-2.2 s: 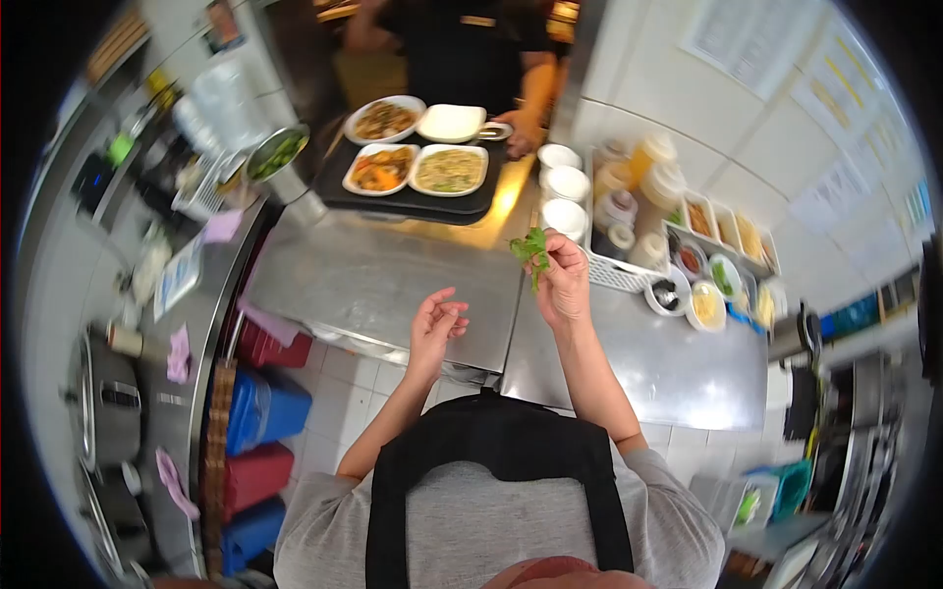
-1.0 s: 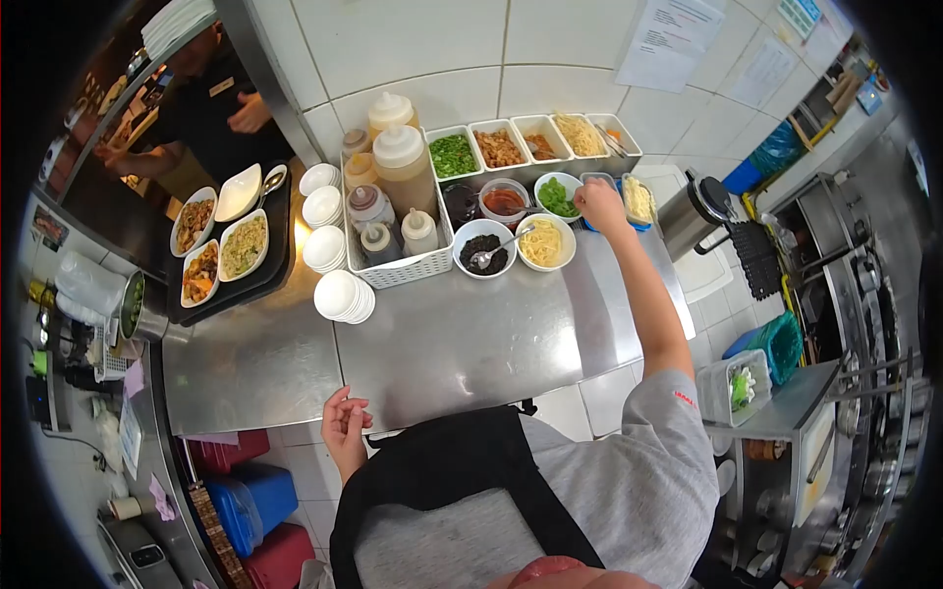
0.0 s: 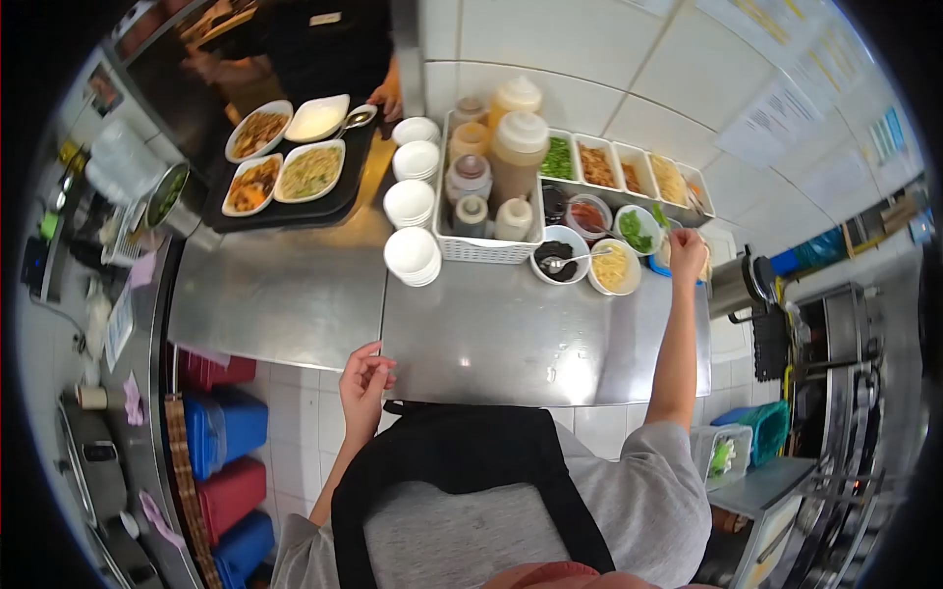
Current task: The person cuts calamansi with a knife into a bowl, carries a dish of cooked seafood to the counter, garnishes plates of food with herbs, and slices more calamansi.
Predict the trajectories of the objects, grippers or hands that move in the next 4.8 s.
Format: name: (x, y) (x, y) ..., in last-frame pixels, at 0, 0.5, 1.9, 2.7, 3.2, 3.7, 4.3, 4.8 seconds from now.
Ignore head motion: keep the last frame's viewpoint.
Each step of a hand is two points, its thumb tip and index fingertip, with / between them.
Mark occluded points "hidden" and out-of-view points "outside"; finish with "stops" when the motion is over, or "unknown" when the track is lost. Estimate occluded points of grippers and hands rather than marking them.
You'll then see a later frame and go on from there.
green herb sprig: hidden hidden (581, 184) (204, 251) (209, 230) (238, 226) (266, 200) (261, 172)
small torn herb sprig: hidden hidden hidden hidden (159, 247) (204, 249) (219, 258) (208, 265)
left hand: (378, 364)/(374, 344) (414, 360)/(412, 342) (374, 373)/(370, 354) (187, 284)/(187, 277) (164, 265)/(161, 263) (200, 265)/(201, 266) (215, 278)/(214, 275) (205, 284)/(205, 283)
right hand: (664, 227)/(665, 228) (655, 236)/(654, 235) (549, 206)/(556, 199) (192, 276)/(194, 276) (200, 250)/(203, 246) (226, 249)/(230, 248) (259, 221)/(262, 222) (254, 188)/(259, 187)

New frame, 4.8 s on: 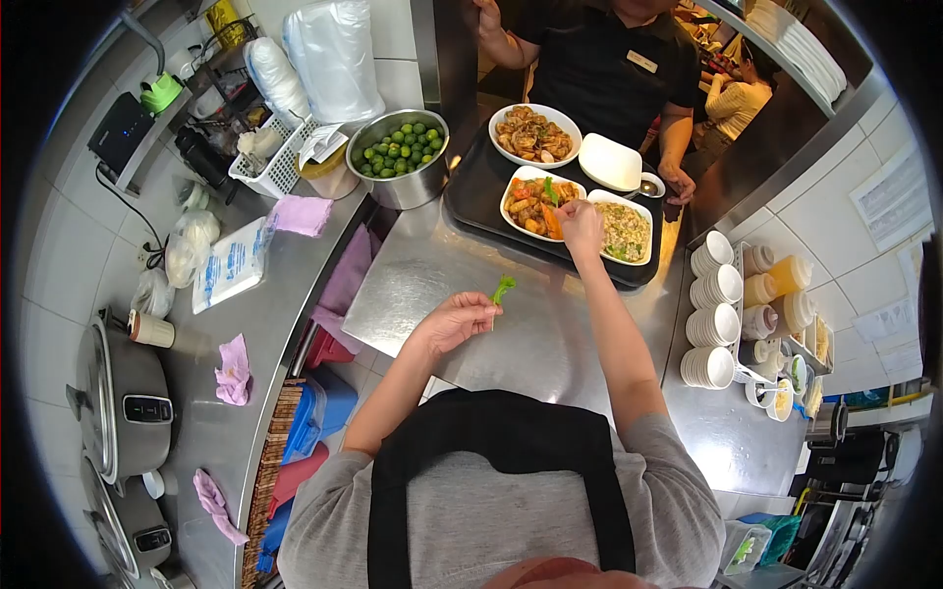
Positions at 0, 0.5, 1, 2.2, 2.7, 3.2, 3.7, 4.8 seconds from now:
small torn herb sprig: (504, 289) (502, 278) (531, 265) hidden hidden hidden hidden hidden
left hand: (491, 310)/(490, 308) (489, 299)/(489, 299) (520, 287)/(517, 286) (639, 397)/(643, 380) (629, 395)/(630, 382) (630, 400)/(632, 388) (625, 407)/(626, 396) (638, 411)/(638, 400)
right hand: (558, 212)/(564, 215) (541, 204)/(549, 212) (583, 247)/(588, 267) (826, 352)/(829, 349) (796, 371)/(796, 369) (795, 377)/(795, 375) (797, 376)/(796, 373) (812, 370)/(809, 371)

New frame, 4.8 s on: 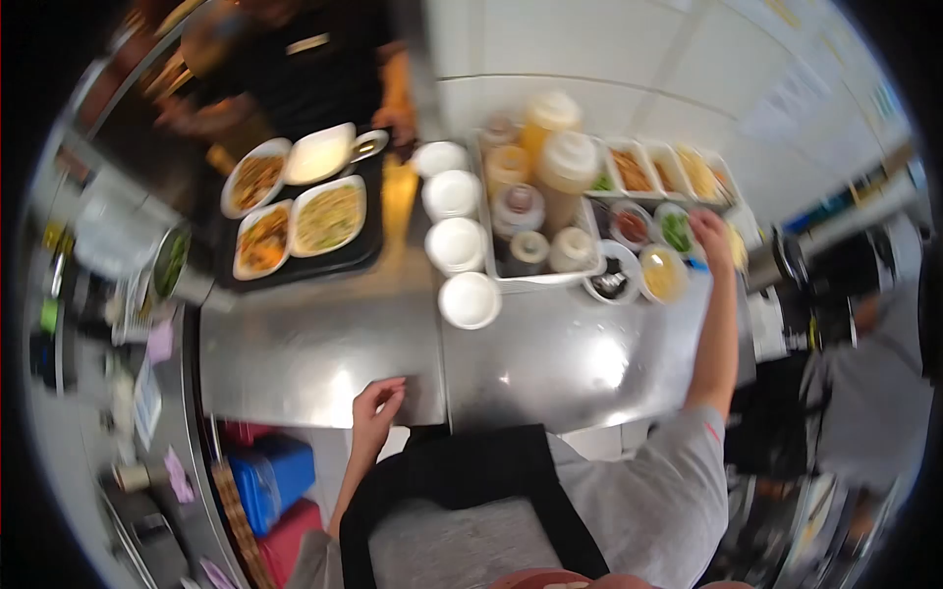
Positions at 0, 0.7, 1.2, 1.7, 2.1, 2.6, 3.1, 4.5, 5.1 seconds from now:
green herb sprig: hidden (281, 293) (223, 279) (261, 230) (263, 230) (242, 238) (242, 238) hidden hidden
left hand: (399, 390)/(400, 377) (262, 337)/(271, 328) (214, 298)/(215, 292) (247, 235)/(248, 230) (248, 229)/(250, 227) (225, 258)/(227, 250) (267, 374)/(271, 366) (250, 432)/(249, 421) (252, 410)/(253, 399)
right hand: (691, 217)/(689, 221) (289, 304)/(279, 299) (228, 322)/(218, 314) (280, 320)/(273, 310) (272, 323)/(266, 314) (281, 333)/(277, 324) (284, 367)/(297, 376) (271, 405)/(270, 392) (294, 396)/(294, 383)

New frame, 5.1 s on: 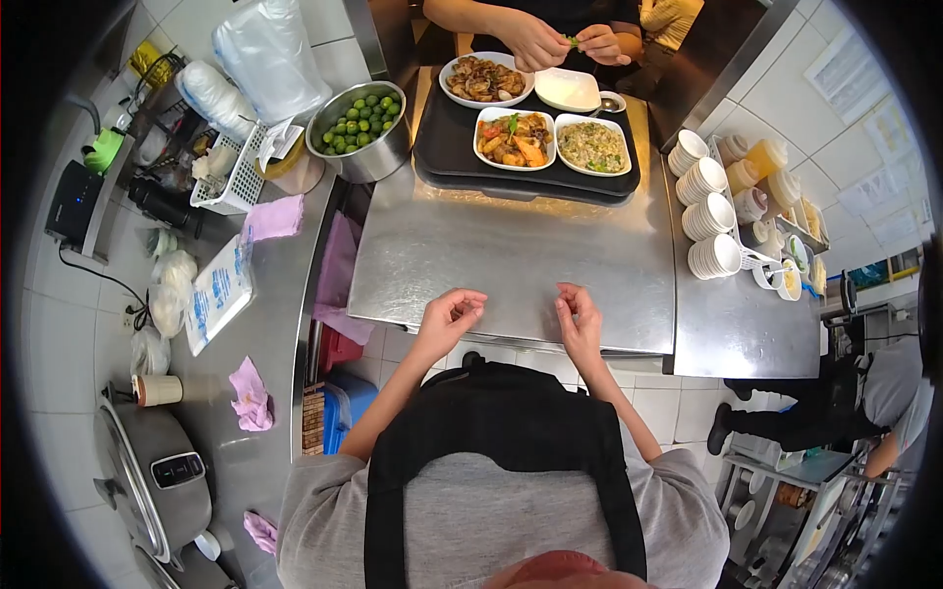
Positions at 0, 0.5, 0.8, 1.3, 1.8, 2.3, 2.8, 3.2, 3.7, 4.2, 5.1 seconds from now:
left hand: (479, 311)/(483, 298) (433, 292)/(429, 275) (438, 295)/(435, 276) (441, 296)/(440, 277) (444, 300)/(442, 279) (448, 300)/(445, 278) (449, 300)/(446, 279) (450, 301)/(446, 279) (449, 240)/(447, 221) (512, 309)/(517, 294) (647, 432)/(663, 416)
right hand: (560, 300)/(562, 287) (574, 312)/(588, 289) (575, 311)/(590, 289) (576, 308)/(591, 287) (576, 308)/(593, 286) (575, 308)/(592, 285) (574, 307)/(592, 284) (574, 307)/(594, 284) (575, 309)/(594, 286) (576, 311)/(596, 288) (607, 376)/(568, 375)

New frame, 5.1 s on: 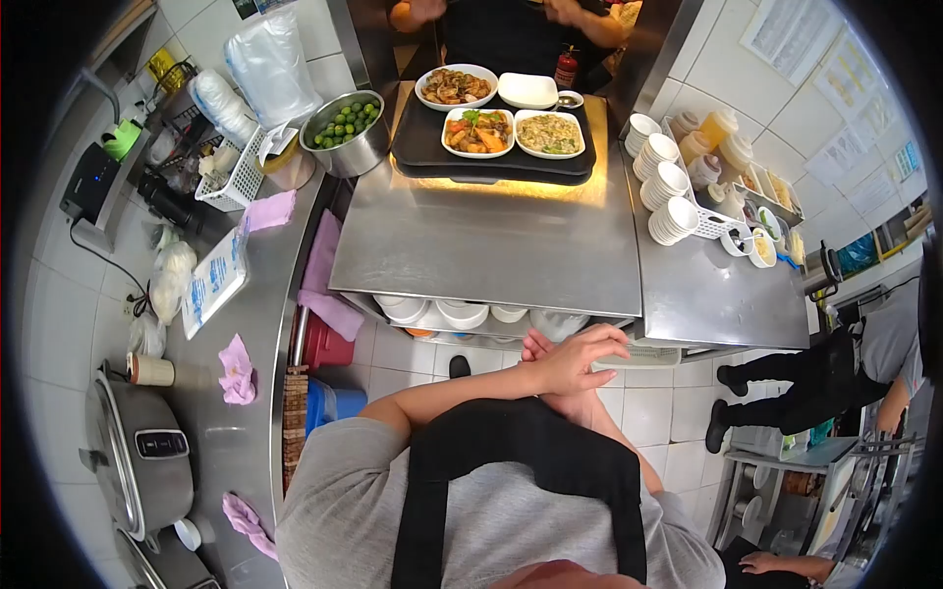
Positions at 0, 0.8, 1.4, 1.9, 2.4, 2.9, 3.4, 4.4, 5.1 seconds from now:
left hand: (612, 375)/(627, 358) (593, 467)/(588, 451) (296, 361)/(280, 342) (240, 370)/(234, 363) (245, 353)/(240, 343) (233, 374)/(224, 362) (162, 344)/(163, 325) (170, 301)/(162, 296) (188, 334)/(182, 332)
right hand: (569, 329)/(529, 328) (581, 424)/(570, 426) (488, 381)/(484, 389) (316, 376)/(324, 366) (298, 380)/(302, 367) (280, 386)/(281, 372) (298, 203)/(308, 170) unknown

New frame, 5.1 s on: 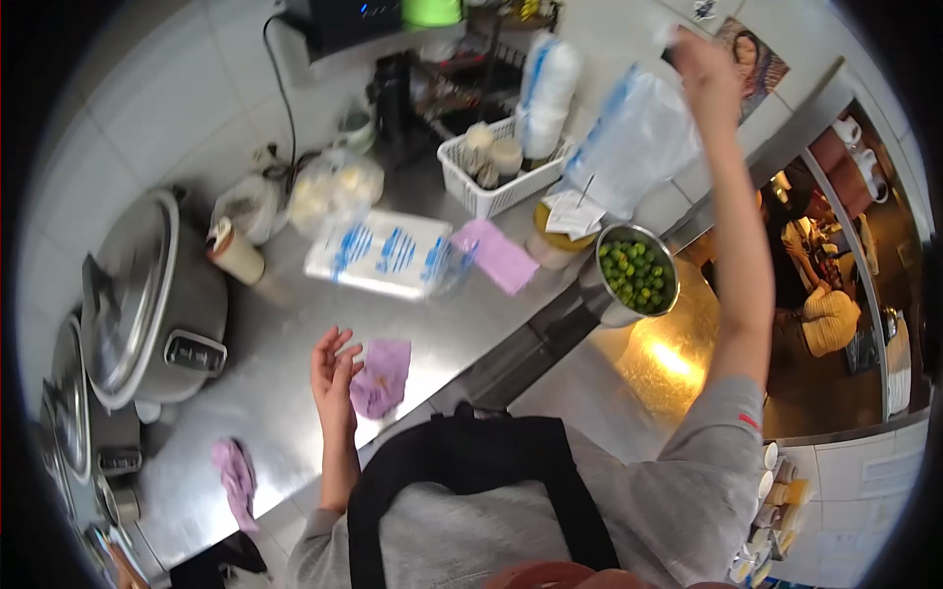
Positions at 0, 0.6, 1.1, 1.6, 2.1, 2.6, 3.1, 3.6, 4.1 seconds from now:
white paper order slip: (665, 37) (563, 214) hidden hidden hidden hidden hidden hidden hidden
left hand: (348, 354)/(334, 329) (333, 439)/(312, 418) outside outside outside unknown
right hand: (683, 54)/(679, 38) (583, 215)/(575, 201) (316, 447)/(297, 425) outside outside unknown

